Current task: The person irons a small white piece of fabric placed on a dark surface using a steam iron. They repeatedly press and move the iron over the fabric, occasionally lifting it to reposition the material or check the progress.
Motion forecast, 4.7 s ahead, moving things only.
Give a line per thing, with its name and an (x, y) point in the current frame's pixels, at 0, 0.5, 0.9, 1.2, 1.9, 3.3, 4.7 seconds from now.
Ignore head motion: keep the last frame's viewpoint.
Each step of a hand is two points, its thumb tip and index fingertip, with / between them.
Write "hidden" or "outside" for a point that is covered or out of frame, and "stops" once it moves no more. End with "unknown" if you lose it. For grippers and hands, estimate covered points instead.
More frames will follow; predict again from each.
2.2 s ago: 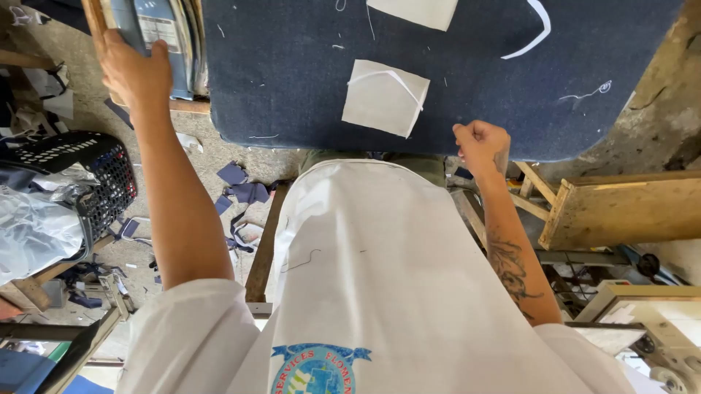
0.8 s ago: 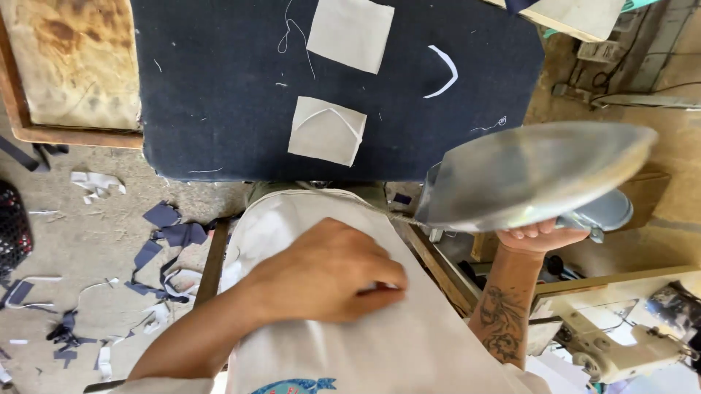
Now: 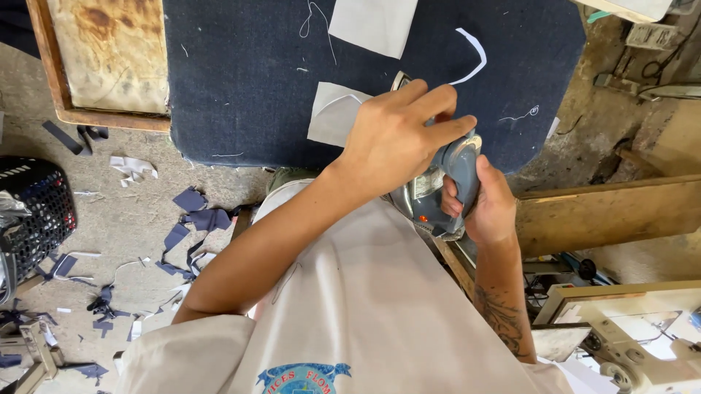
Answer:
blue and chrome iron: (436, 170) (440, 178) (480, 166) (477, 171) (465, 164) (436, 163) (430, 158)
narrow white fabric strip: (348, 96) (348, 96) (356, 95) (351, 97) (346, 120) stops
left hand: (451, 114)/(465, 125) (460, 128)/(477, 124) (341, 131)/(367, 113) (360, 119)/(366, 106) (360, 157)/(374, 127) (371, 161)/(378, 128) (369, 155)/(377, 127)
right hand: (490, 156)/(453, 193) (476, 162)/(445, 196) (522, 158)/(492, 179) (519, 161)/(492, 180) (498, 153)/(477, 186) (442, 164)/(446, 193) (432, 159)/(440, 185)

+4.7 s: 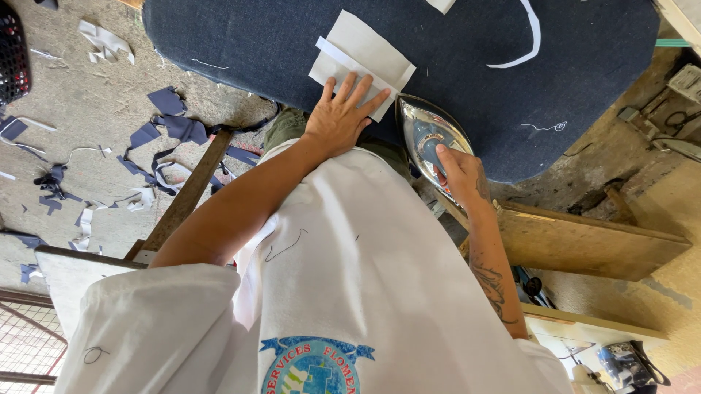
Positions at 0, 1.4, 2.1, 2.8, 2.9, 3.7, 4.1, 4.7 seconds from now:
blue and chrome iron: (434, 144) (404, 116) (387, 104) (353, 77) (357, 82) (354, 85) (336, 72) (341, 71)
narrow white fabric strip: (358, 69) (324, 67) (316, 80) stops
left hand: (369, 118)/(389, 90) (328, 107)/(352, 70) (313, 102)/(331, 62) (295, 85)/(302, 61) (295, 86)/(302, 60) (285, 86)/(293, 73) (245, 80)/(218, 70) (216, 61)/(222, 70)
right hand: (436, 146)/(433, 176) (407, 118)/(426, 156) (380, 122)/(414, 135) (341, 92)/(375, 104) (346, 96)/(381, 109) (344, 101)/(381, 116) (326, 86)/(366, 102) (331, 82)/(372, 98)

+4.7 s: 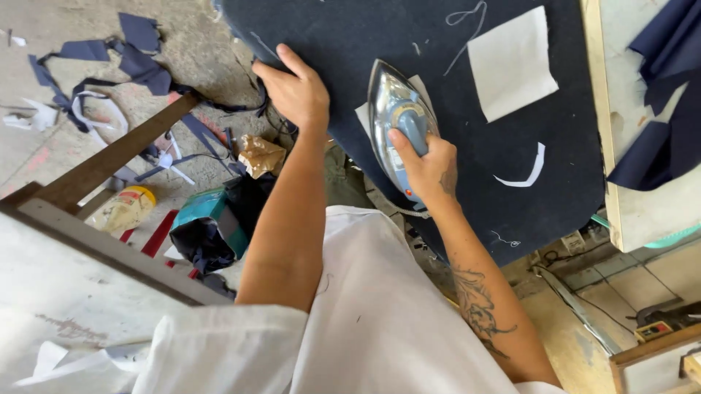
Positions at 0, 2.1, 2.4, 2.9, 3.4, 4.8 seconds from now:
blue and chrome iron: (403, 129) (472, 237) (523, 224) (523, 260) (526, 257) (504, 259)
narrow white fabric strip: (432, 148) (432, 148) (432, 148) (454, 189) (443, 181) (431, 163)
right hand: (391, 134)/(418, 165) (489, 254)/(478, 269) (502, 269)/(513, 263) (483, 280)/(500, 287) (487, 278)/(502, 286) (559, 275)/(507, 288)

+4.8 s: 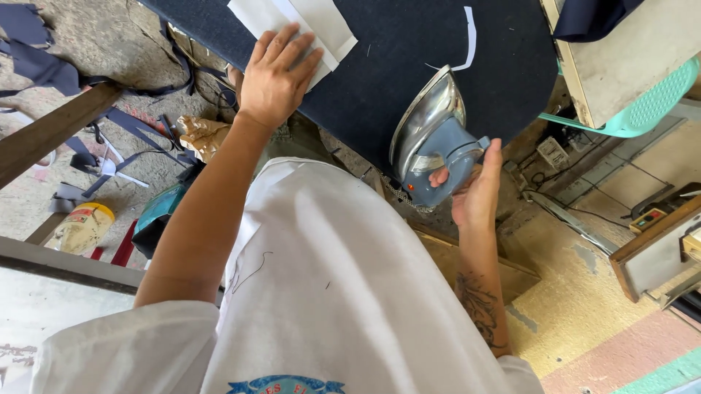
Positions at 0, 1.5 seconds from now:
blue and chrome iron: (436, 142) (366, 117)
narrow white fabric strip: (305, 31) (289, 15)
left hand: (316, 62)/(319, 50) (303, 70)/(315, 48)
right hand: (500, 142)/(446, 176) (358, 123)/(392, 145)

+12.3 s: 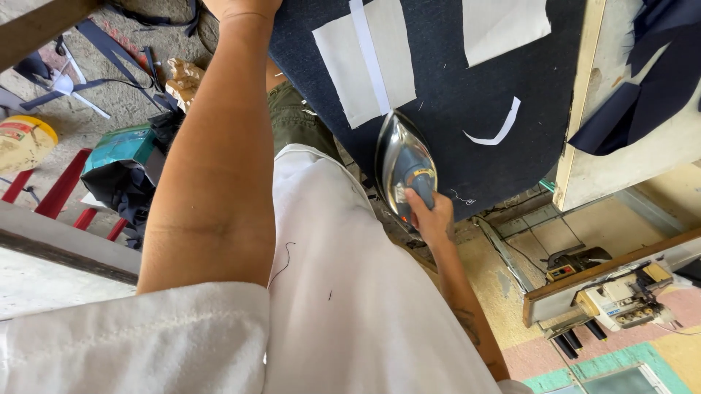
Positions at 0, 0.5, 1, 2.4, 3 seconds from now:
blue and chrome iron: (406, 170) (396, 133) (378, 53) (391, 125) (393, 141)
right hand: (407, 187)/(415, 218) (391, 153)/(410, 186) (368, 65)/(377, 96) (378, 131)/(387, 167) (381, 146)/(392, 181)

